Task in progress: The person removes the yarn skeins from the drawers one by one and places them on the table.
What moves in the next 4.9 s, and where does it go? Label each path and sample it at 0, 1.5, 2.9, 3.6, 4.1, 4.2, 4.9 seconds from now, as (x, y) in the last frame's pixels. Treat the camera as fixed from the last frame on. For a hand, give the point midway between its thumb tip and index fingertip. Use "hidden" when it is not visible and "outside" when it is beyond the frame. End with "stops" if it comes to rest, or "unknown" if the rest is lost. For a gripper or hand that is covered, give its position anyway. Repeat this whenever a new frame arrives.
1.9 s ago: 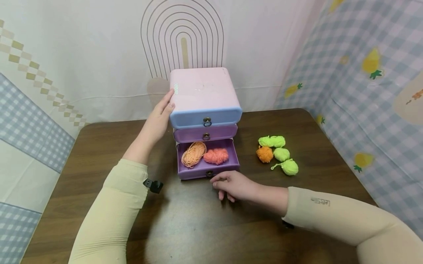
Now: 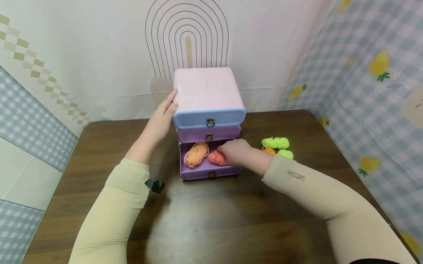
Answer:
coral pink yarn skein: (217, 157) (262, 158) (274, 172) stops
right hand: (223, 160) (268, 165) (276, 168) (233, 158) (205, 157) (203, 156) (199, 154)

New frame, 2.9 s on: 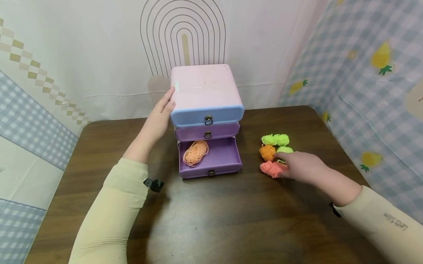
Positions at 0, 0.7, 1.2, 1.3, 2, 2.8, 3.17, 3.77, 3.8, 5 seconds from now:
peach yarn skein: (196, 153) (196, 153) (196, 153) (196, 153) (190, 154) (194, 155) (196, 151) (210, 149) (212, 149) (299, 136)
right hand: (276, 166) (232, 156) (204, 155) (202, 154) (198, 152) (204, 155) (203, 151) (217, 151) (219, 151) (303, 139)

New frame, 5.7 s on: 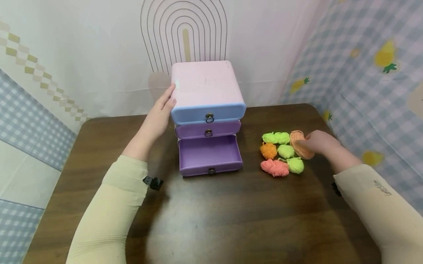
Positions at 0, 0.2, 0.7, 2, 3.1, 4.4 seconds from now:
right hand: (304, 145) (304, 145) (299, 137) (244, 171) (215, 183) (217, 179)

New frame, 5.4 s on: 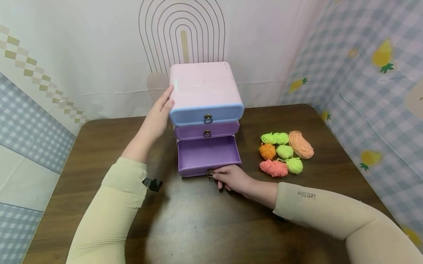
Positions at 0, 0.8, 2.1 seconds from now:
purple drawer with ring pull: (209, 158) (208, 151) (207, 143)
right hand: (213, 175) (212, 161) (210, 147)

